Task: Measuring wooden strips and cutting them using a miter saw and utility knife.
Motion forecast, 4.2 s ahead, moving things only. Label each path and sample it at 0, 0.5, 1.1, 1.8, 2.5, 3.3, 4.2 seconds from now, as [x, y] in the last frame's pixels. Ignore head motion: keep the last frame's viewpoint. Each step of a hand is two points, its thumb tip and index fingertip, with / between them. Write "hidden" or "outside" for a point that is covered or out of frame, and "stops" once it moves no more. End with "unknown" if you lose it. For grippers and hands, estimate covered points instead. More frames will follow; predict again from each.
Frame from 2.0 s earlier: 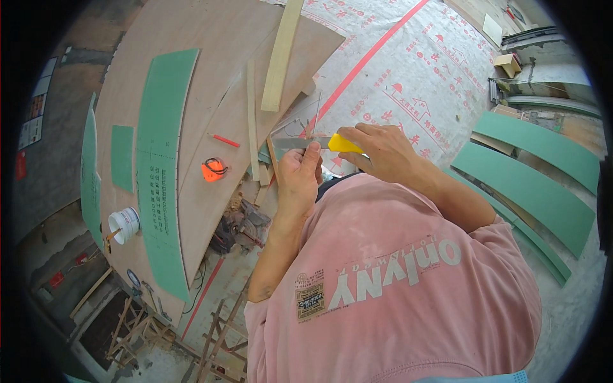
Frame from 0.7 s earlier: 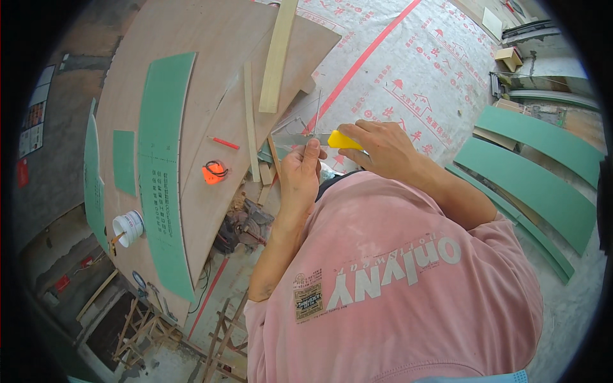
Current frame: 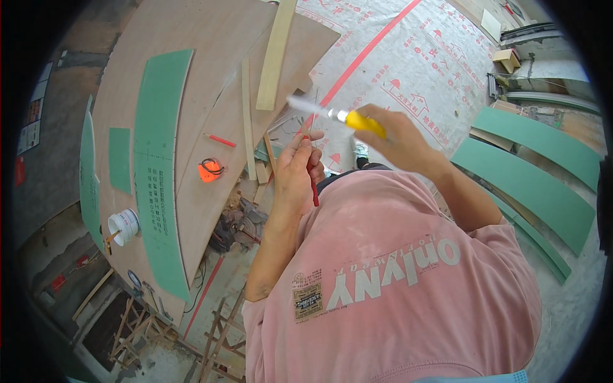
yellow utility knife: [352, 120] [340, 136] [336, 146] [340, 141] [340, 140] [337, 144] [335, 136]
red pencil: [310, 170] [310, 174] [311, 186] [307, 133] [308, 130] [311, 181] [305, 128]
left hand: [308, 140]/[321, 136] [306, 142]/[311, 150] [313, 141]/[320, 153] [315, 139]/[317, 164] [315, 138]/[321, 163] [313, 143]/[321, 140] [309, 134]/[316, 152]
right hand: [360, 130]/[360, 116] [348, 150]/[347, 131] [347, 159]/[342, 138] [352, 155]/[348, 132] [351, 153]/[349, 133] [347, 157]/[344, 137] [346, 150]/[342, 129]

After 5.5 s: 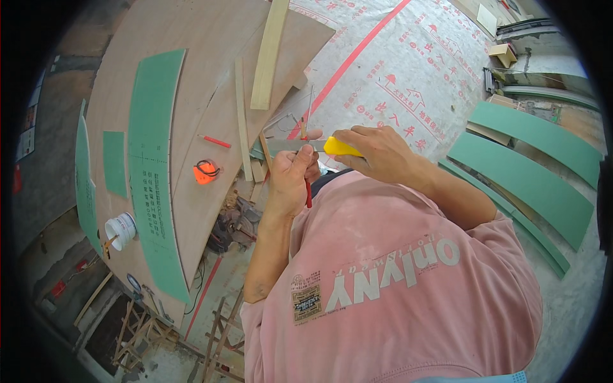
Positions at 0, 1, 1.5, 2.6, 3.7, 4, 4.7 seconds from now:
yellow utility knife: [332, 146] [333, 139] [331, 142] [328, 136] [325, 140] [326, 136] [328, 144]
red pencil: [307, 185] [303, 135] [296, 135] [293, 127] [291, 133] [294, 129] [305, 184]
left hand: [308, 141]/[322, 136] [308, 139]/[311, 164] [306, 140]/[317, 158] [299, 135]/[309, 153] [303, 140]/[308, 130] [298, 134]/[305, 159] [306, 144]/[309, 135]

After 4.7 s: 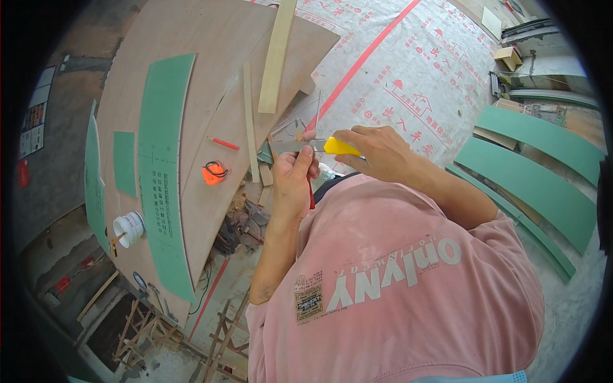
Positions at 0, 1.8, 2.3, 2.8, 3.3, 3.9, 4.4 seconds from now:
red pencil: [309, 185] [297, 137] [296, 151] [307, 187] [297, 153] [312, 196] [300, 162]
left hand: [311, 146]/[314, 137] [304, 140]/[313, 158] [302, 140]/[309, 157] [309, 149]/[313, 138] [305, 143]/[314, 162] [314, 151]/[315, 140] [311, 149]/[321, 152]

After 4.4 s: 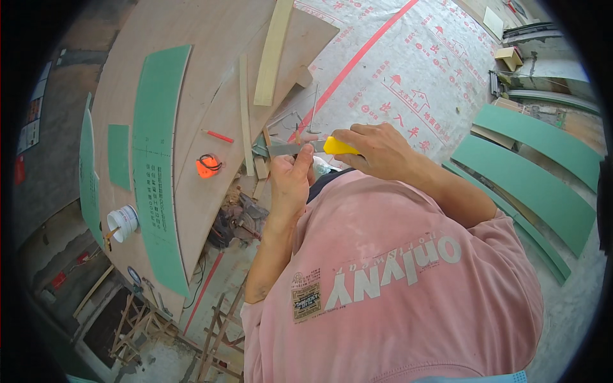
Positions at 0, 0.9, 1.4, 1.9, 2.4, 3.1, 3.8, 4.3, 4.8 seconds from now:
yellow utility knife: [332, 146] [334, 140] [346, 124] [333, 80] [256, 101] [223, 116] [223, 101] stops
red pencil: [295, 156] [308, 184] [323, 175] [302, 146] [215, 168] [230, 191] outside outside hidden
orange tape measure: [208, 166] [208, 166] [208, 166] [208, 166] [208, 167] [193, 176] outside hidden hidden
left hand: [307, 143]/[317, 146] [314, 147]/[318, 145] [322, 129]/[327, 123] [312, 128]/[317, 144] [221, 162]/[202, 167] [211, 167]/[209, 167] outside outside outside
right hand: [342, 158]/[337, 138] [345, 154]/[340, 134] [355, 139]/[348, 120] [343, 98]/[339, 82] [260, 103]/[271, 96] [244, 111]/[228, 110] outside outside unknown

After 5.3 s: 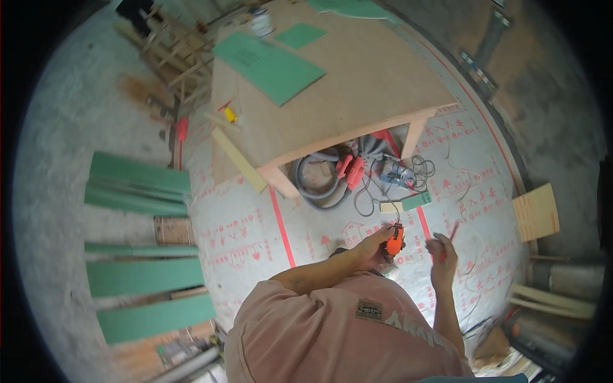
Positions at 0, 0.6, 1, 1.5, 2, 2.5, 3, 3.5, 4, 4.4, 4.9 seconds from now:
red pencil: [450, 239] hidden hidden hidden hidden hidden hidden [420, 38] [361, 38] [370, 37] [372, 32]
orange tape measure: [394, 240] [408, 236] [426, 266] [440, 291] [498, 247] [516, 207] [497, 75] [431, 36] [408, 50] [407, 56] [417, 40]
thin wooden strip: [222, 124] [222, 124] [230, 128] [230, 90] [438, 86] [398, 68] [389, 56] [398, 41] [386, 59] [393, 48] [395, 43]
left hand: [392, 228]/[401, 229] [274, 139]/[272, 142] [248, 136]/[241, 135] [258, 101]/[258, 100] [442, 119]/[439, 117] [418, 88]/[409, 87] [408, 74]/[398, 73] [418, 51]/[421, 48] [400, 62]/[398, 65] [397, 67]/[396, 69] [412, 52]/[411, 52]
right hand: [435, 244]/[435, 234] [412, 220]/[406, 223] [435, 284]/[439, 280] [440, 284]/[438, 287] [494, 243]/[491, 247] [514, 203]/[511, 206] [492, 73]/[491, 77] [429, 45]/[422, 43] [369, 46]/[368, 45] [380, 42]/[379, 42] [382, 37]/[379, 37]

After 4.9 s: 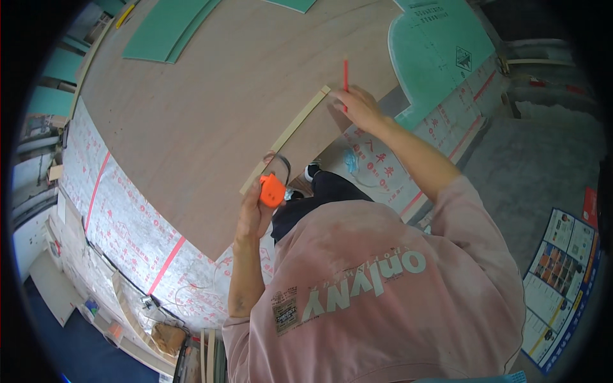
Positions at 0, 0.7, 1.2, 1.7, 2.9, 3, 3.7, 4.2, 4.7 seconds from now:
red pencil: [346, 84] [328, 74] [329, 120] [336, 77] [355, 87] [350, 88] [340, 89] [284, 150] [279, 152]
orange tape measure: [271, 191] [287, 194] [290, 183] [233, 216] [244, 224] stops
left hand: [257, 181]/[272, 175] [287, 182]/[289, 180] [300, 172]/[277, 164] [237, 203]/[236, 211] [249, 211]/[249, 215] [248, 211]/[247, 216] [245, 212]/[244, 217] [246, 208]/[243, 215] [244, 207]/[242, 211]
right hand: [340, 105]/[339, 100] [323, 96]/[325, 92] [316, 144]/[315, 136] [320, 94]/[324, 90] [336, 102]/[338, 100] [333, 102]/[336, 99] [332, 94]/[331, 88] [267, 153]/[264, 163] [265, 162]/[262, 169]

